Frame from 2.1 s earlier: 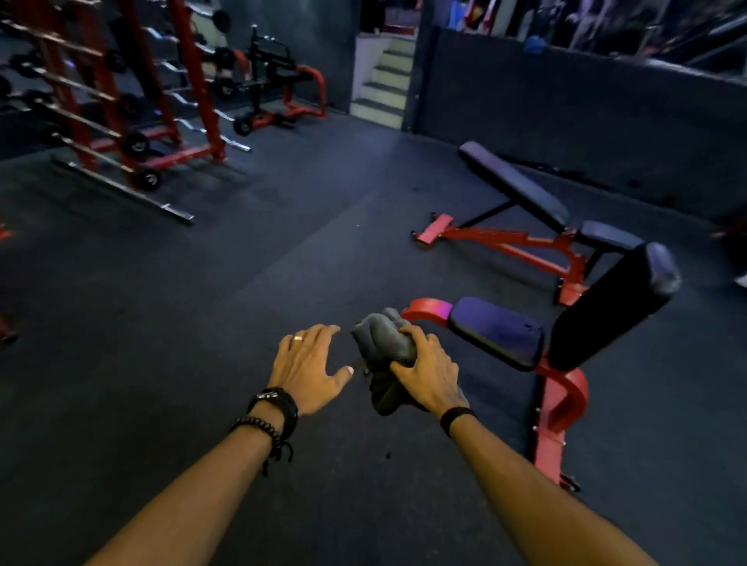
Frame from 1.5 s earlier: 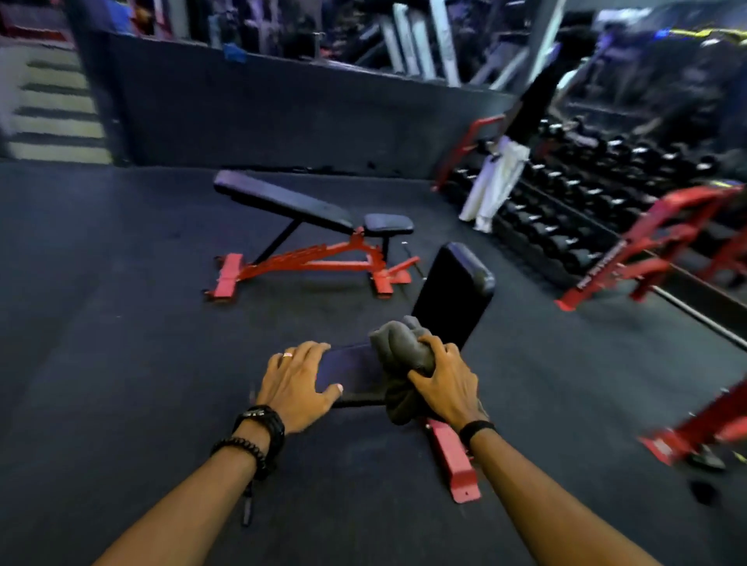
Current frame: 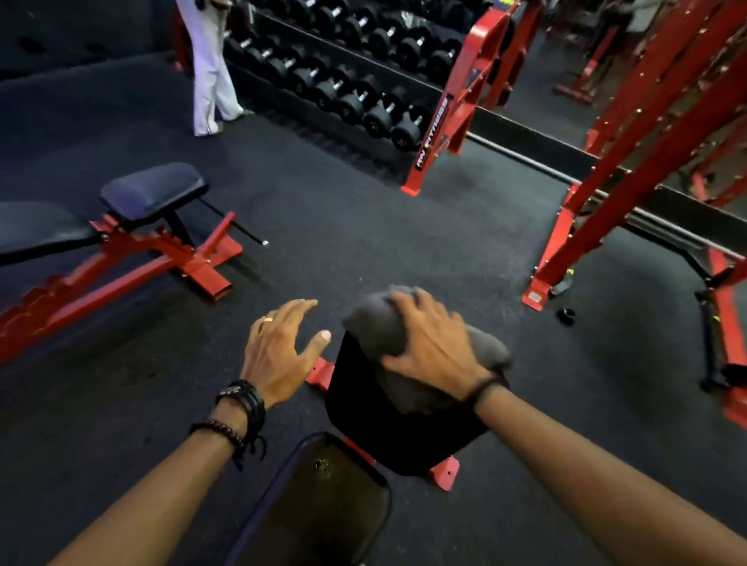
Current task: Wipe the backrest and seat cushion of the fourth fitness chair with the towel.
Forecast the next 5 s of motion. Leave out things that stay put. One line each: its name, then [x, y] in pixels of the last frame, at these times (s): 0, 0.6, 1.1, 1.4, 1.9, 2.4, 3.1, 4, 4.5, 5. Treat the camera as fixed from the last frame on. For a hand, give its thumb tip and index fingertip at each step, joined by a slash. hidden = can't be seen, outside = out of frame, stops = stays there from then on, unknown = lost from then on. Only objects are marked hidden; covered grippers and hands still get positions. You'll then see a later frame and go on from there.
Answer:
grey towel with pink lining: [418, 344] [444, 366] [472, 389] [477, 387] [484, 400] [500, 408] [472, 446] [454, 464] [416, 479] [480, 443]
left hand: [326, 331]/[315, 303] [359, 337]/[345, 314] [433, 336]/[416, 293] [466, 340]/[447, 299] [501, 362]/[495, 323] [480, 384]/[517, 368] [463, 417]/[499, 386] [456, 434]/[510, 424] [455, 431]/[496, 411] [483, 445]/[534, 410]
right hand: [378, 360]/[386, 301] [408, 372]/[410, 310] [441, 395]/[448, 331] [441, 391]/[454, 330] [497, 390]/[505, 381] [519, 391]/[558, 405] [496, 431]/[497, 423] [465, 447]/[471, 438] [443, 470]/[430, 467] [500, 447]/[508, 432]

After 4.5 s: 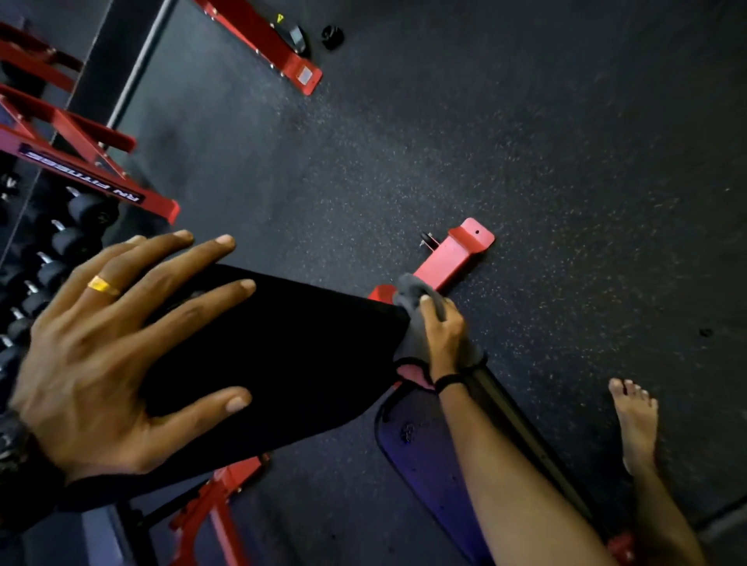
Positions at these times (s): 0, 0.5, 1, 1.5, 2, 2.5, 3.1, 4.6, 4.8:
grey towel with pink lining: [430, 330] [304, 310] [18, 428] [111, 453] [319, 401] [55, 473] [11, 504] [368, 370] [321, 436]
left hand: [249, 380]/[242, 276] [221, 376]/[187, 228] outside outside outside/[251, 554] outside outside [139, 458]/[167, 347] [142, 455]/[170, 345]
right hand: [421, 295]/[423, 303] [314, 276]/[290, 254] [9, 501]/outside [172, 507]/[153, 483] [328, 438]/[327, 416] [121, 532]/[110, 490] [25, 528]/outside [374, 365]/[404, 347] [324, 437]/[335, 419]

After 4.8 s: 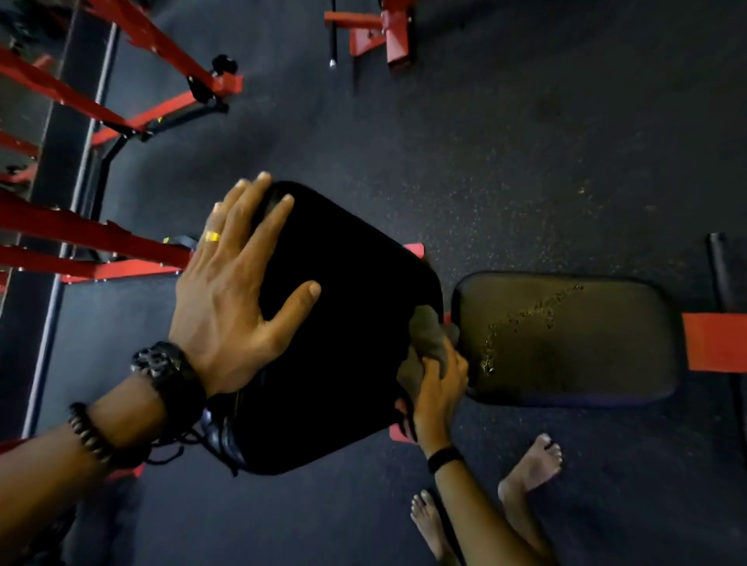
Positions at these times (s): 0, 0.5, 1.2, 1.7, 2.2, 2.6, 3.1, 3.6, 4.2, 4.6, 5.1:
grey towel with pink lining: [424, 356] [440, 354] [397, 320] [320, 282] [286, 317] [483, 437] [736, 506] outside [649, 304] [609, 308] [594, 302]
left hand: [315, 274]/[287, 196] [319, 276]/[287, 195] [315, 267]/[283, 193] [255, 259]/[276, 190] [224, 261]/[237, 170] [335, 401]/[338, 315] [531, 469]/[474, 391] [592, 449]/[527, 407] [570, 379]/[518, 377] [526, 353]/[492, 365] [526, 355]/[492, 368]
right hand: [426, 353]/[422, 333] [439, 354]/[441, 346] [396, 313]/[400, 285] [309, 271]/[327, 223] [268, 307]/[277, 266] [463, 424]/[472, 398] [653, 510]/[622, 415] [697, 445]/[633, 377] [615, 328]/[563, 301] [601, 332]/[557, 311] unknown

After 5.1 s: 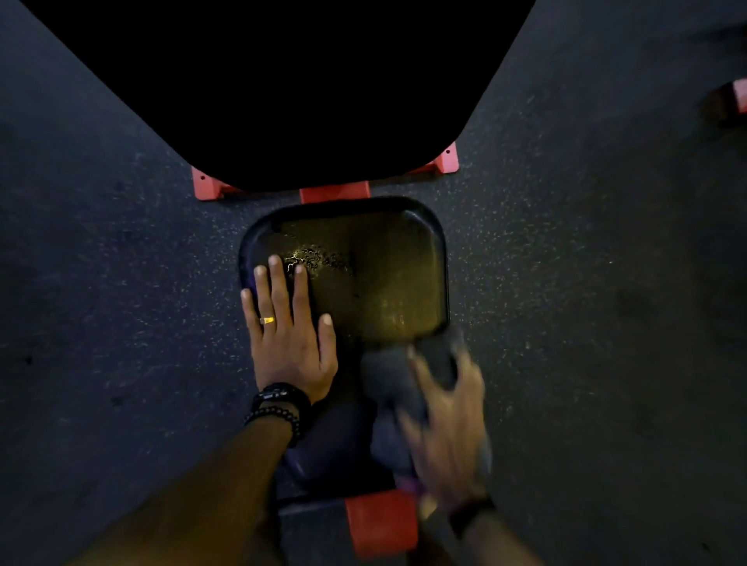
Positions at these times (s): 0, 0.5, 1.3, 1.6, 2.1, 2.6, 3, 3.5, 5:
grey towel with pink lining: [417, 396] [424, 377] [401, 252] [290, 261] [309, 298] [395, 302] [393, 402] [404, 410] [414, 368]
left hand: [323, 313]/[293, 267] [322, 312]/[292, 266] [310, 312]/[277, 271] [198, 338]/[170, 307] [215, 308]/[197, 264] [257, 313]/[239, 268] [272, 307]/[258, 252] [341, 317]/[322, 314] [306, 281]/[303, 229]

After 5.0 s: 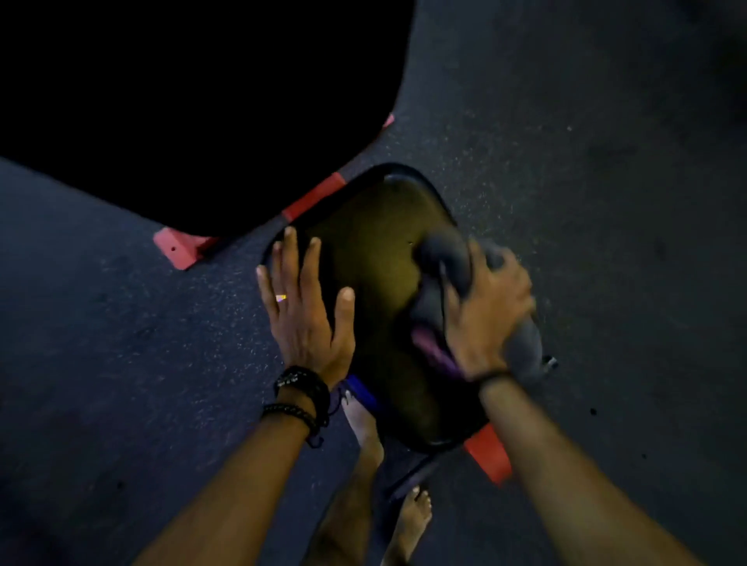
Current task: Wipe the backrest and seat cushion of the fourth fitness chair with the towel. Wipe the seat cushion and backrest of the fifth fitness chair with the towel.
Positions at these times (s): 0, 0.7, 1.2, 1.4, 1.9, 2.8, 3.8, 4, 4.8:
grey towel with pink lining: [469, 306] [451, 373] outside hidden hidden hidden hidden hidden outside
left hand: [344, 282]/[315, 240] [236, 367]/[218, 318] outside unknown
right hand: [447, 262]/[469, 235] [440, 363]/[461, 339] outside unknown

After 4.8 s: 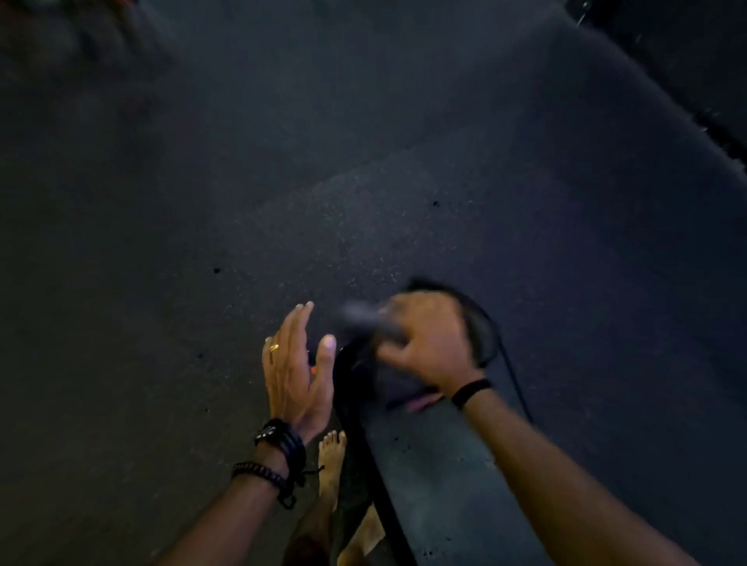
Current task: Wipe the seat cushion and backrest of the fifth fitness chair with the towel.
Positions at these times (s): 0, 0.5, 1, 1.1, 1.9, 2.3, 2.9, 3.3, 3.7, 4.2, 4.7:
grey towel with pink lining: [418, 342] [421, 349] [494, 348] [490, 354] [462, 388] [447, 435] [485, 516] [467, 504] [468, 543] outside [432, 565]
left hand: [327, 334]/[315, 304] [373, 310]/[363, 284] [432, 338]/[415, 304] [433, 340]/[415, 304] [426, 340]/[408, 305] [431, 335]/[413, 304] [421, 335]/[418, 303] [467, 337]/[484, 315] [464, 389]/[475, 367] [443, 413]/[463, 396] [455, 433]/[479, 413]
right hand: [378, 338]/[388, 315] [380, 359]/[383, 323] [477, 320]/[488, 297] [478, 334]/[492, 307] [426, 388]/[451, 356] [409, 432]/[435, 395] [489, 479]/[506, 485] [489, 467]/[500, 485] [495, 514]/[503, 540] outside [444, 552]/outside

